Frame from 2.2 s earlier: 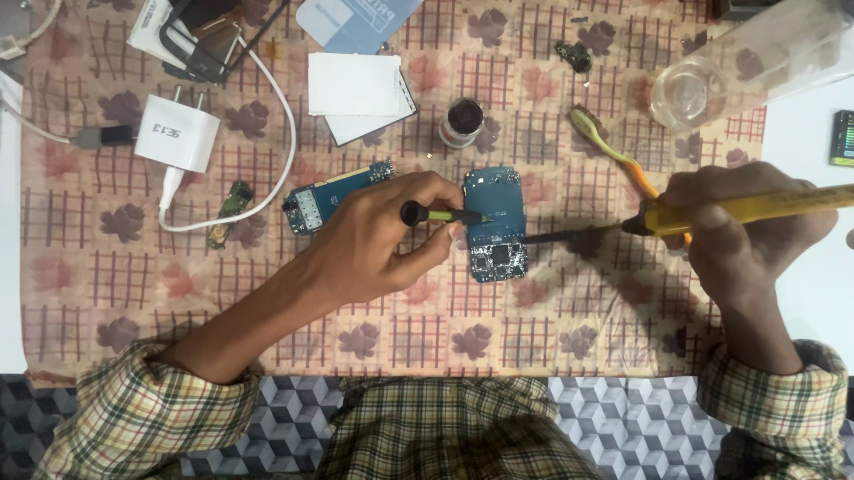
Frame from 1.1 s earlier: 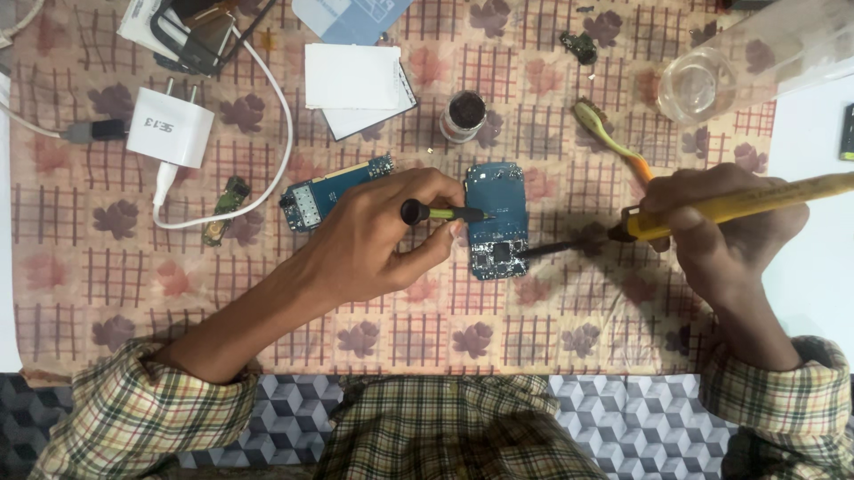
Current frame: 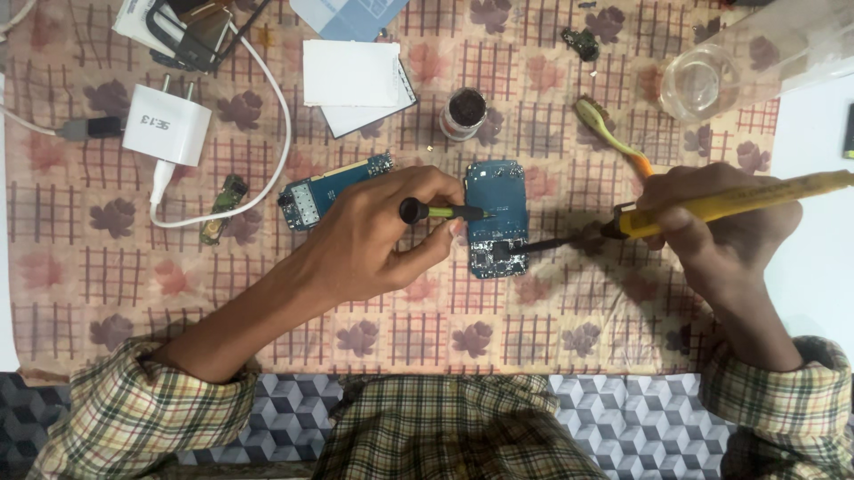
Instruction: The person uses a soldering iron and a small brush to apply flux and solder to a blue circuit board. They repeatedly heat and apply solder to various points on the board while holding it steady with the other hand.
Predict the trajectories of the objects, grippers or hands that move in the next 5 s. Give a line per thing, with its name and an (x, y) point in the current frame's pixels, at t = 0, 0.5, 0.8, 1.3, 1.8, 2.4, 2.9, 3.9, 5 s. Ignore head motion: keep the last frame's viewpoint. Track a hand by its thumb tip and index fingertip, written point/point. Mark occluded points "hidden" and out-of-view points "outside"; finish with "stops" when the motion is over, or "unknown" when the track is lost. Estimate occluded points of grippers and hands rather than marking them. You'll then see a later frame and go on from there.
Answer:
yellow soldering iron: (703, 208) (703, 210) (700, 212) (709, 215) (708, 214) (705, 211) (698, 210) (703, 214) (691, 223)
right hand: (669, 205)/(661, 199) (672, 202)/(662, 194) (666, 207)/(663, 205) (679, 207)/(668, 207) (689, 209)/(674, 211) (675, 204)/(662, 205) (669, 202)/(660, 197) (673, 200)/(661, 196) (659, 214)/(650, 215)

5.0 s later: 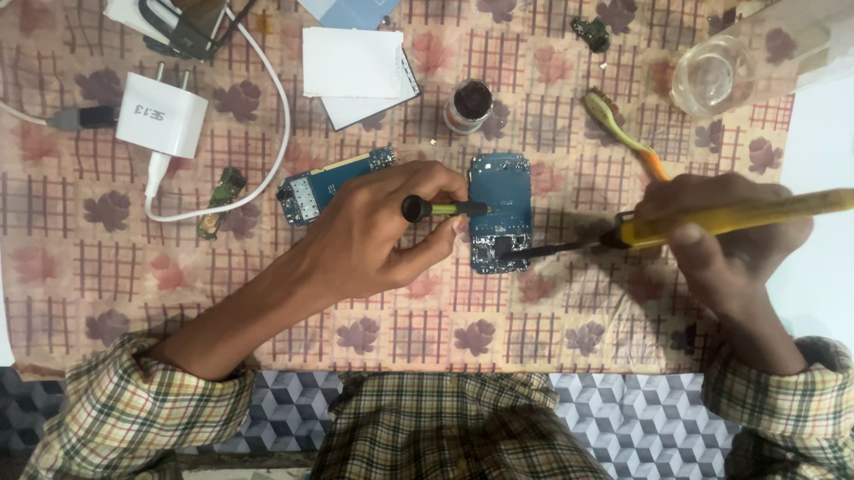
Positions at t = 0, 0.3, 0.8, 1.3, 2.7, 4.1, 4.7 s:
yellow soldering iron: (707, 220) (707, 211) (709, 95) (631, 122) (689, 220) (681, 262) (678, 291)
right hand: (674, 210)/(663, 211) (683, 205)/(670, 195) (686, 81)/(686, 74) (588, 103)/(599, 96) (669, 199)/(655, 210) (657, 248)/(703, 223) (650, 279)/(720, 269)

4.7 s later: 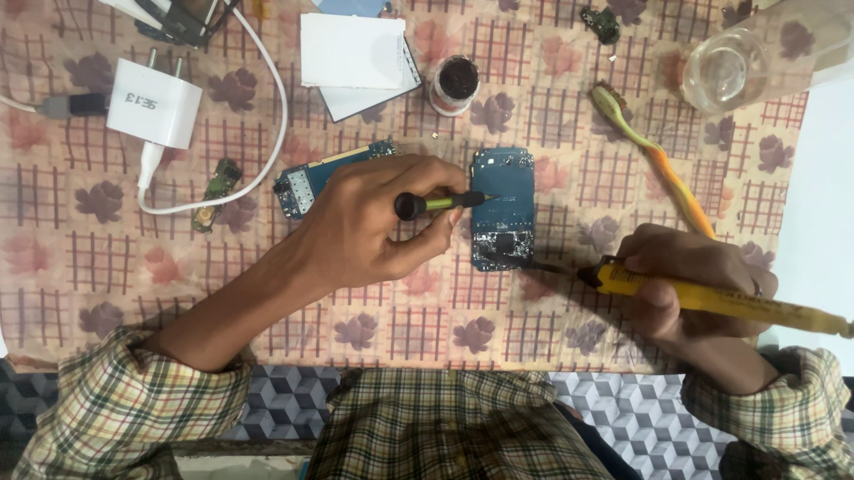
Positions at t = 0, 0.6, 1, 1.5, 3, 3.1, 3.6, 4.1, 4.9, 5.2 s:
yellow soldering iron: (678, 293) (673, 313) (669, 310) (673, 314) (666, 318) (674, 317) (667, 316) (665, 292) (661, 283) (678, 284)
right hand: (650, 280)/(722, 273) (669, 298)/(667, 281) (657, 298)/(663, 280) (658, 312)/(659, 276) (646, 305)/(644, 291) (666, 310)/(655, 288) (640, 303)/(643, 289) (616, 281)/(639, 263) (635, 281)/(630, 256) (664, 283)/(666, 258)

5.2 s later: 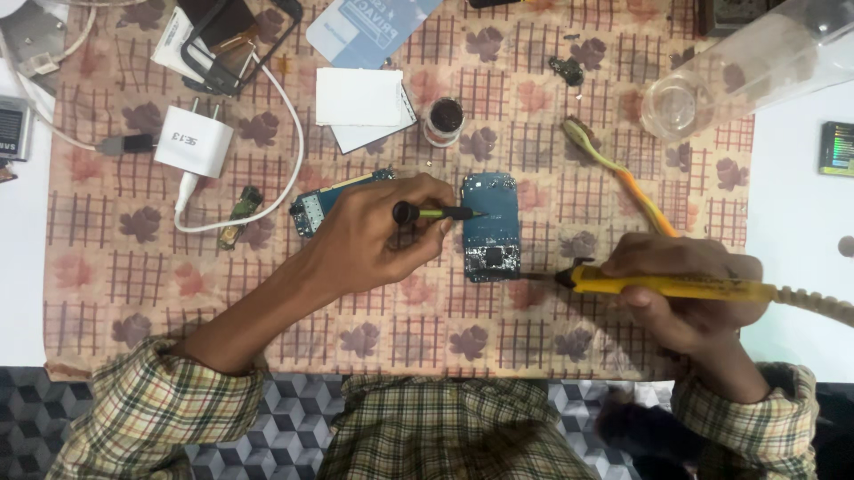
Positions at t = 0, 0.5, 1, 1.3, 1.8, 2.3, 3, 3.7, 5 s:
yellow soldering iron: (646, 284) (640, 281) (635, 283) (646, 281) (632, 288) (652, 289) (639, 108) (550, 131) (614, 281)
left hand: (438, 220)/(446, 202) (438, 218)/(445, 204) (438, 217)/(446, 204) (438, 221)/(446, 205) (436, 223)/(445, 211) (443, 225)/(456, 215) (442, 227)/(448, 221) (444, 235)/(452, 230) (433, 216)/(449, 200)
right hand: (632, 283)/(634, 263) (618, 280)/(633, 259) (625, 285)/(709, 261) (631, 284)/(718, 250) (621, 289)/(726, 274) (655, 297)/(687, 273) (587, 102)/(580, 95) (511, 122)/(499, 116) (611, 280)/(614, 260)

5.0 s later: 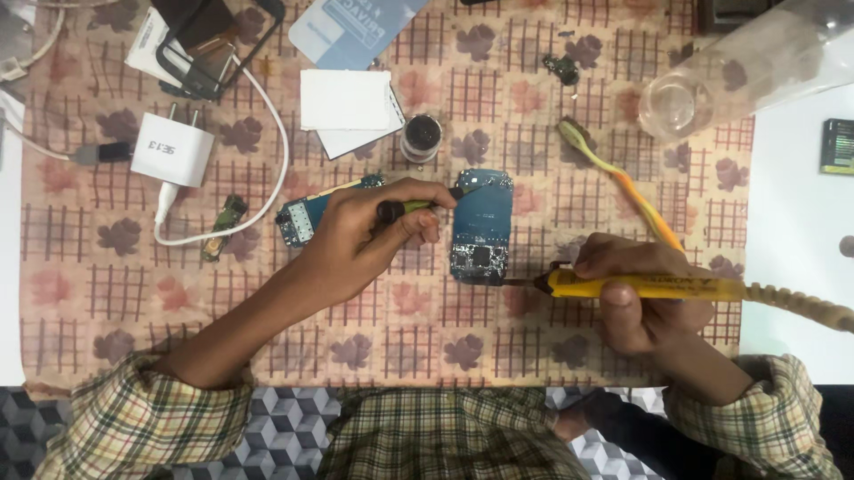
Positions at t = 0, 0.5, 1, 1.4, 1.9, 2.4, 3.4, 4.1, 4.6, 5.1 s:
yellow soldering iron: (622, 285) (623, 289) (626, 294) (619, 291) (626, 290) (620, 295) (617, 295) (629, 295) (629, 296) (640, 295)
right hand: (619, 284)/(622, 262) (615, 287)/(647, 271) (632, 295)/(668, 273) (622, 297)/(649, 270) (633, 298)/(666, 272) (625, 303)/(666, 283) (619, 305)/(662, 288) (634, 302)/(665, 270) (640, 305)/(701, 292) (645, 299)/(669, 279)

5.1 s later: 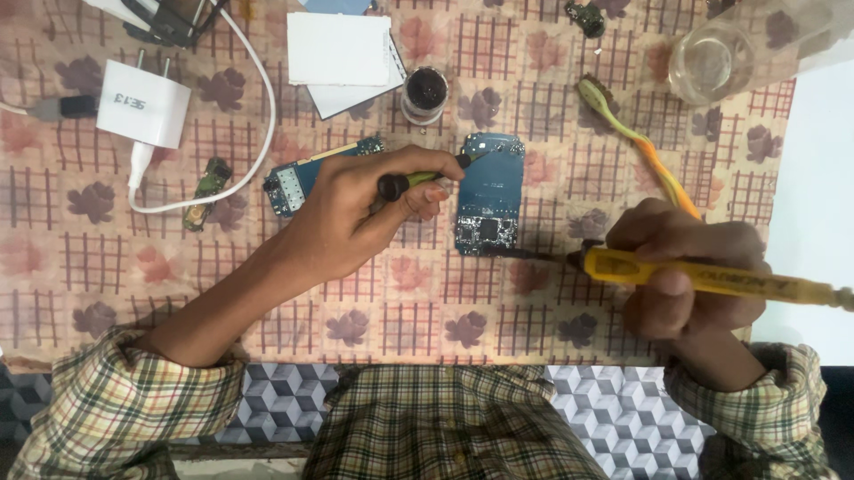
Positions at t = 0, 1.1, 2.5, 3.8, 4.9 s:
yellow soldering iron: (667, 273) (650, 272) (655, 284) (666, 285) (662, 281)
right hand: (670, 278)/(704, 258) (661, 277)/(701, 240) (659, 280)/(682, 255) (663, 282)/(682, 280) (673, 281)/(693, 260)

